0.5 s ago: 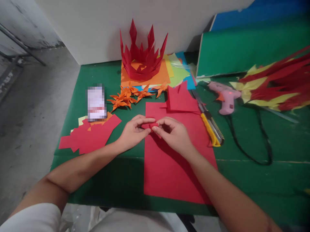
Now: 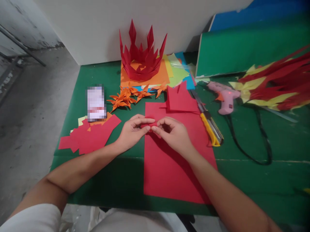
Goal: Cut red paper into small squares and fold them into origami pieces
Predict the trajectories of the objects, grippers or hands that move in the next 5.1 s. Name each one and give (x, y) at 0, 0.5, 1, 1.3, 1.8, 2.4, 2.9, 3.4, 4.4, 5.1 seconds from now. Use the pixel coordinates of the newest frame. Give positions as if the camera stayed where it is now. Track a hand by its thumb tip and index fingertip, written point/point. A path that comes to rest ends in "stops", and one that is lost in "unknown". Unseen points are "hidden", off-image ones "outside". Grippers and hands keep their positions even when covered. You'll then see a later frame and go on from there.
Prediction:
right hand: (152, 126)/(158, 131) (154, 125)/(159, 133) (154, 126)/(160, 134) (154, 127)/(159, 132) (155, 126)/(162, 133) (162, 120)/(160, 133) (154, 125)/(157, 135) (155, 125)/(159, 136) (156, 127)/(152, 121) (156, 125)/(155, 125)

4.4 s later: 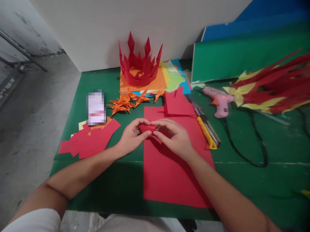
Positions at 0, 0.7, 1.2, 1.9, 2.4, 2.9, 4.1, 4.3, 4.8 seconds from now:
left hand: (154, 131)/(149, 124) (152, 135)/(150, 123) (152, 134)/(153, 125) (151, 132)/(153, 128) (150, 132)/(150, 127) (153, 131)/(144, 123) (151, 127)/(147, 124) (152, 127)/(150, 126) (148, 126)/(149, 124)
right hand: (154, 130)/(151, 125) (155, 129)/(153, 129) (154, 129)/(156, 130) (152, 129)/(156, 132) (151, 130)/(156, 133) (152, 131)/(155, 132) (158, 127)/(157, 129) (156, 129)/(152, 129) (152, 133)/(149, 132)

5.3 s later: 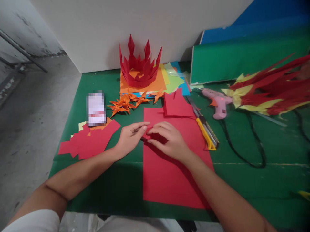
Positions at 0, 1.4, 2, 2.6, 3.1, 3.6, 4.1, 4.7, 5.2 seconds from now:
left hand: (148, 128)/(150, 125) (151, 132)/(151, 125) (151, 132)/(150, 130) (150, 131)/(152, 132) (152, 134)/(153, 130) (150, 136)/(153, 127) (152, 137)/(155, 130) (151, 137)/(155, 130) (154, 137)/(152, 127)
right hand: (148, 138)/(148, 135) (155, 132)/(153, 137) (154, 132)/(152, 136) (155, 133)/(150, 136) (154, 133)/(151, 135) (152, 132)/(154, 136) (152, 131)/(155, 135) (151, 131)/(156, 131) (152, 132)/(155, 134)

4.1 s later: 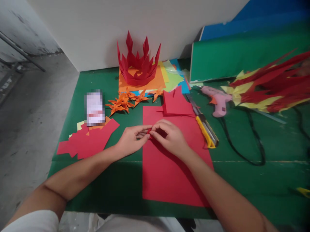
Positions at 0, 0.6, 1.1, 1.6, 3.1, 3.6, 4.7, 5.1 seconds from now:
left hand: (151, 136)/(154, 128) (150, 135)/(154, 128) (153, 136)/(151, 126) (152, 131)/(149, 124) (154, 129)/(147, 129) (154, 133)/(148, 131) (154, 132)/(145, 127) (152, 131)/(147, 126)
right hand: (152, 130)/(154, 134) (150, 130)/(155, 129) (151, 131)/(155, 133) (153, 130)/(153, 117) (154, 129)/(155, 132) (153, 129)/(157, 131) (152, 129)/(156, 136) (152, 129)/(156, 136)

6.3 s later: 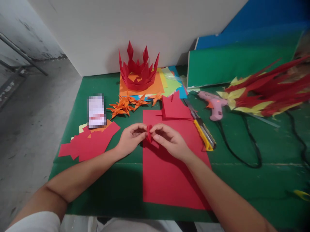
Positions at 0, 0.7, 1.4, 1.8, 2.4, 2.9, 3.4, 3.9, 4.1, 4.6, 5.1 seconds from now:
left hand: (151, 132)/(145, 130) (149, 128)/(146, 126) (149, 127)/(148, 126) (150, 129)/(149, 128) (148, 126)/(148, 123) (150, 131)/(150, 126) (152, 135)/(150, 129) (152, 133)/(149, 130) (152, 132)/(149, 131) (151, 129)/(146, 129) (150, 130)/(146, 129)
right hand: (153, 137)/(152, 134) (152, 132)/(150, 129) (152, 133)/(150, 131) (154, 131)/(154, 134) (150, 135)/(151, 132) (155, 130)/(155, 133) (156, 130)/(158, 135) (154, 131)/(157, 137) stops

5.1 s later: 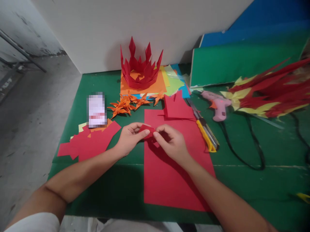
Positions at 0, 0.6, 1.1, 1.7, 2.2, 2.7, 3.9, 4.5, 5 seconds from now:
small folded red paper piece: (147, 131) (147, 131) (150, 134) (153, 130) (151, 132) (151, 133) (153, 131) (153, 131) (156, 132)
left hand: (153, 130)/(148, 129) (151, 130)/(147, 127) (155, 134)/(151, 130) (150, 129)/(145, 128) (150, 129)/(150, 129) (151, 136)/(153, 130) (153, 139)/(153, 127) stops
right hand: (155, 132)/(157, 136) (155, 133)/(156, 137) (154, 135)/(156, 128) (160, 128)/(162, 130) (158, 130)/(152, 132) (157, 133)/(155, 134) (156, 131)/(158, 134) (155, 132)/(157, 135) (155, 132)/(160, 128)

